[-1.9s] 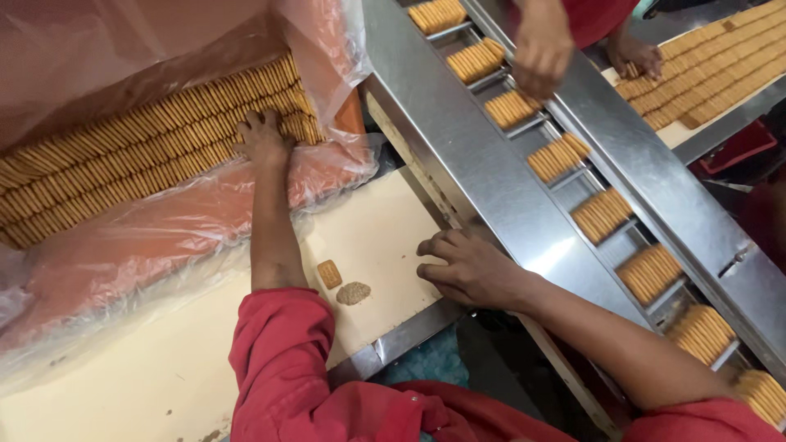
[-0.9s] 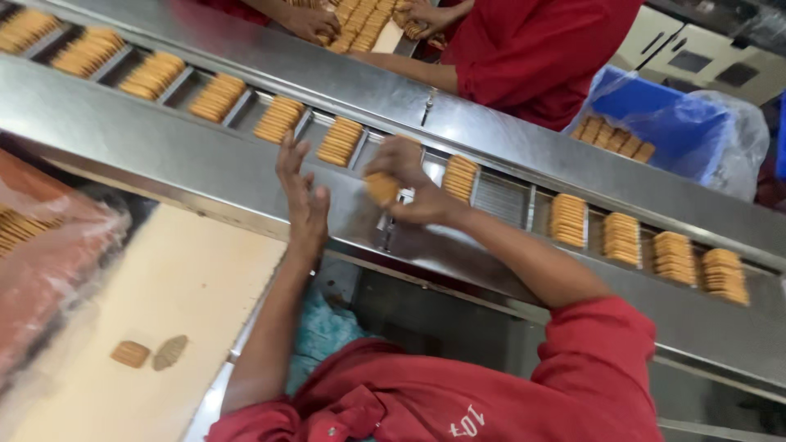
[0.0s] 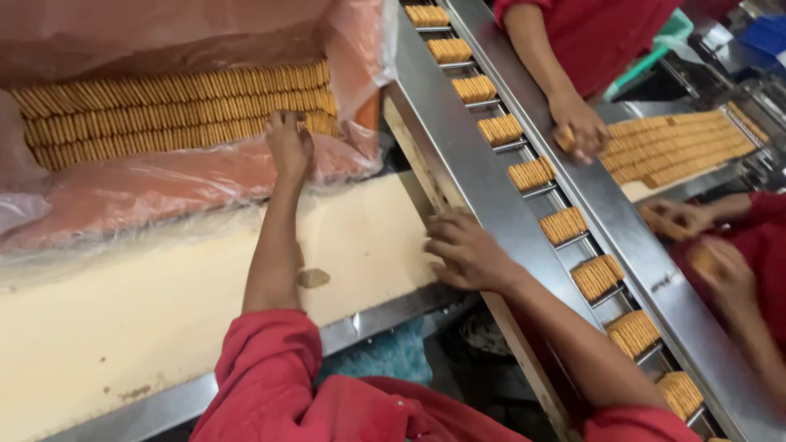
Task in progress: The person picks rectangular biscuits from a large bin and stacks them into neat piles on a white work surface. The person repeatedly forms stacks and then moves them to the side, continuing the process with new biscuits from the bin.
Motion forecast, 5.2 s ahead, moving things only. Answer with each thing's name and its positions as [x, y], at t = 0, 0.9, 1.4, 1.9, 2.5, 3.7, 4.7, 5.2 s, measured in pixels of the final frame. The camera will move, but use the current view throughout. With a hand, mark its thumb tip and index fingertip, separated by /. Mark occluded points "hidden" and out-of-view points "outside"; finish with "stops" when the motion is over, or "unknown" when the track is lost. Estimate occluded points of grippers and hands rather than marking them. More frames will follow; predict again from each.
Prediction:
small stack of biscuits: hidden hidden hidden hidden hidden [388, 289] [391, 264] [392, 272]
left hand: [304, 135]/[303, 121] [339, 130]/[326, 108] [344, 136]/[333, 114] [291, 107]/[283, 104] [315, 123]/[314, 111] [302, 141]/[300, 129] [314, 109]/[311, 103] [310, 126]/[310, 125]
right hand: [435, 269]/[432, 252] [414, 258]/[409, 249] [415, 257]/[410, 249] [415, 258]/[411, 248] [414, 261]/[406, 251] [397, 309]/[375, 280] [401, 279]/[377, 256] [398, 288]/[375, 265]

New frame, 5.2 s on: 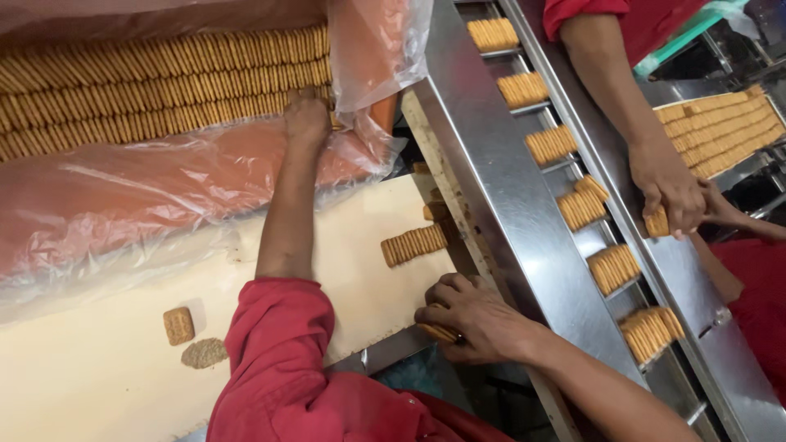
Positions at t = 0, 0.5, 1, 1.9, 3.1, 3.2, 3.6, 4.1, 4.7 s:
small stack of biscuits: [440, 330] [441, 329] [436, 308] [476, 382] [454, 356] [453, 359] [438, 365] [446, 376] [451, 377]
small stack of biscuits: hidden [318, 115] [362, 254] [355, 254] [330, 263] [330, 263] [318, 273] [316, 303] [306, 303]
left hand: [326, 106]/[325, 102] [327, 127]/[301, 114] [372, 265]/[355, 251] [365, 276]/[350, 241] [343, 274]/[317, 252] [339, 278]/[316, 248] [329, 286]/[310, 255] [324, 314]/[308, 288] [315, 317]/[298, 290]
right hand: [447, 352]/[419, 318] [446, 354]/[423, 318] [444, 333]/[428, 290] [463, 428]/[449, 424] [462, 383]/[445, 361] [459, 387]/[442, 364] [445, 389]/[427, 360] [455, 405]/[432, 372] [456, 405]/[434, 370]

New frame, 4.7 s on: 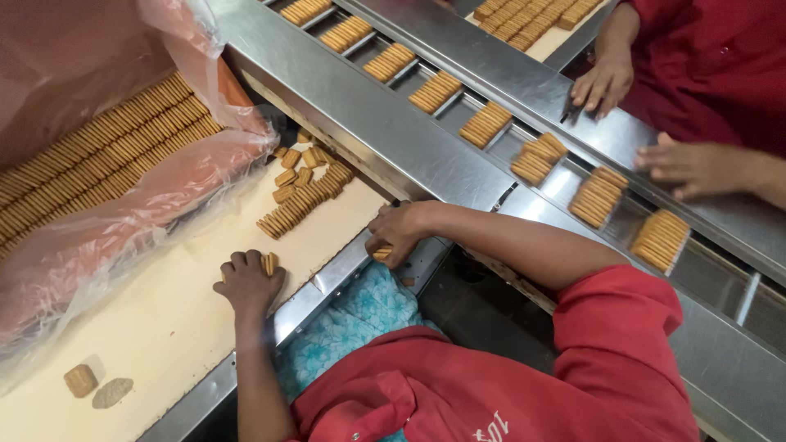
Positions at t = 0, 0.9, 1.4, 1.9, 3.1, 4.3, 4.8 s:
small stack of biscuits: [383, 252] [389, 252] [392, 250] [388, 249] [378, 255] [372, 182] [349, 165]
small stack of biscuits: [268, 264] [263, 271] [263, 274] [259, 285] [228, 301] [230, 306] [219, 319]
left hand: [280, 271]/[257, 258] [276, 277]/[253, 264] [273, 282]/[251, 268] [275, 279]/[254, 262] [242, 309]/[219, 293] [242, 315]/[221, 300] [232, 327]/[215, 315]
right hand: [392, 267]/[372, 255] [399, 266]/[379, 252] [402, 264]/[383, 253] [397, 269]/[373, 250] [389, 271]/[369, 258] [376, 201]/[359, 191] [352, 213]/[329, 202]

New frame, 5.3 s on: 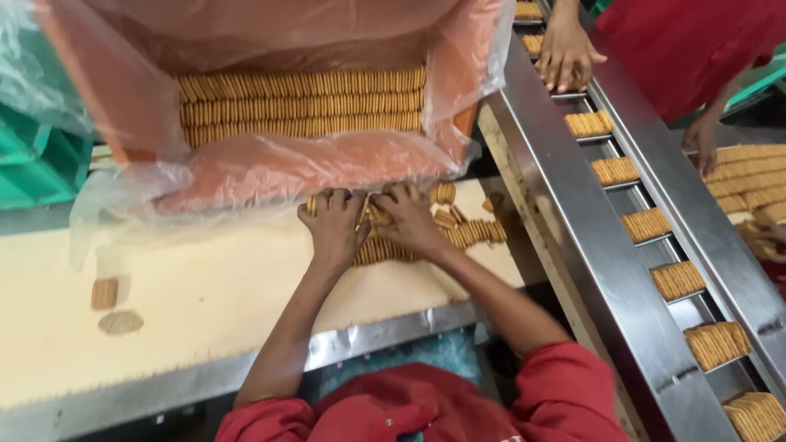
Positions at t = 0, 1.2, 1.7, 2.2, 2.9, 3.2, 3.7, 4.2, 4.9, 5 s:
small stack of biscuits: [383, 214] [406, 113] hidden hidden hidden hidden hidden hidden hidden hidden
small stack of biscuits: [338, 206] [371, 109] hidden hidden hidden hidden hidden hidden hidden hidden
long row of biscuits: [381, 249] [381, 249] [382, 260] [350, 256] [322, 186] [286, 96] [299, 125] stops
small stack of biscuits: hidden hidden hidden hidden hidden hidden hidden [318, 231] [297, 277] [299, 280]
left hand: [365, 220]/[361, 189] [390, 136]/[384, 110] [343, 286]/[335, 250] [334, 288]/[328, 254] [309, 206]/[303, 170] [266, 111]/[269, 79] [291, 164]/[290, 161] [313, 257]/[313, 224] [307, 286]/[290, 255] [304, 283]/[289, 252]
right hand: [374, 228]/[372, 195] [409, 133]/[411, 106] [430, 267]/[429, 233] [382, 283]/[378, 245] [362, 202]/[363, 165] [312, 120]/[314, 83] [357, 132]/[341, 114] [353, 235]/[343, 214] [333, 218]/[328, 199] [335, 218]/[331, 202]

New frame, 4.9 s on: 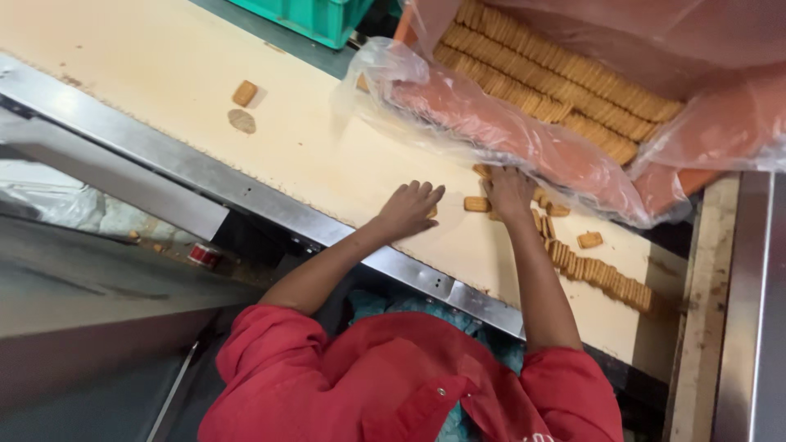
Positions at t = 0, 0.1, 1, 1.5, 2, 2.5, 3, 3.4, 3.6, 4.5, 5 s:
small stack of biscuits: [431, 211] [432, 215] [230, 85] [399, 162] [456, 206] [458, 217] [463, 213] [465, 211] [487, 220] outside hidden
left hand: [433, 225]/[439, 190] [433, 221]/[440, 187] [253, 86]/[239, 81] [401, 168]/[398, 151] [468, 218]/[463, 204] [459, 246]/[466, 200] [474, 236]/[480, 208] [472, 227]/[470, 207] [496, 226]/[489, 205] [580, 354]/[602, 347] [444, 214]/[459, 191]
right hand: [486, 184]/[494, 165] [486, 185]/[492, 169] [474, 209]/[469, 189] [558, 217]/[562, 204] [513, 215]/[514, 193] [462, 221]/[468, 201] [501, 206]/[506, 183] [479, 253]/[489, 228] [494, 238]/[515, 206] outside [559, 243]/[569, 212]

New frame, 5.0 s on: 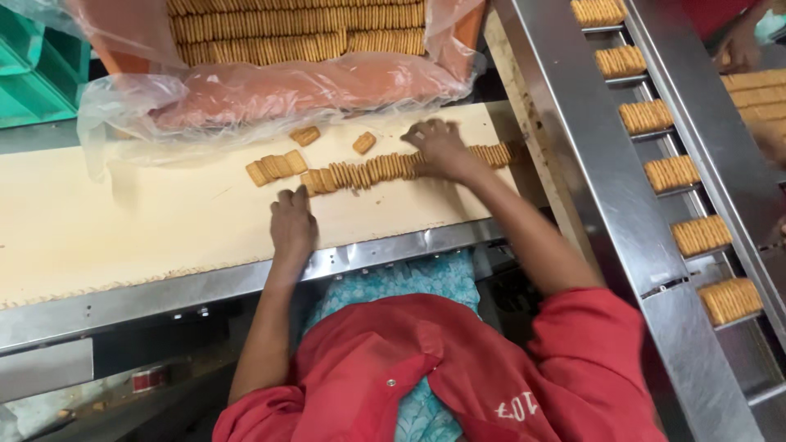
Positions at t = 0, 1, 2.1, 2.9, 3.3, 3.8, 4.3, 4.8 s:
small stack of biscuits: [362, 174] [350, 192] [441, 147] outside [693, 193] hidden hidden hidden
small stack of biscuits: [319, 182] [332, 194] [345, 169] [416, 169] [460, 168] [378, 174] [386, 214] [392, 211]
few loose biscuits: [295, 160] [295, 160] [295, 160] [295, 160] [295, 160] [295, 160] [243, 129] [272, 157]
left hand: [304, 209]/[302, 181] [338, 197]/[330, 177] [370, 183]/[360, 164] unknown
right hand: [413, 169]/[404, 137] [336, 214]/[340, 180] [424, 169]/[426, 126] [772, 316]/outside [667, 202]/[676, 178] [367, 187]/[368, 160] [376, 222]/[373, 201] [386, 219]/[381, 195]

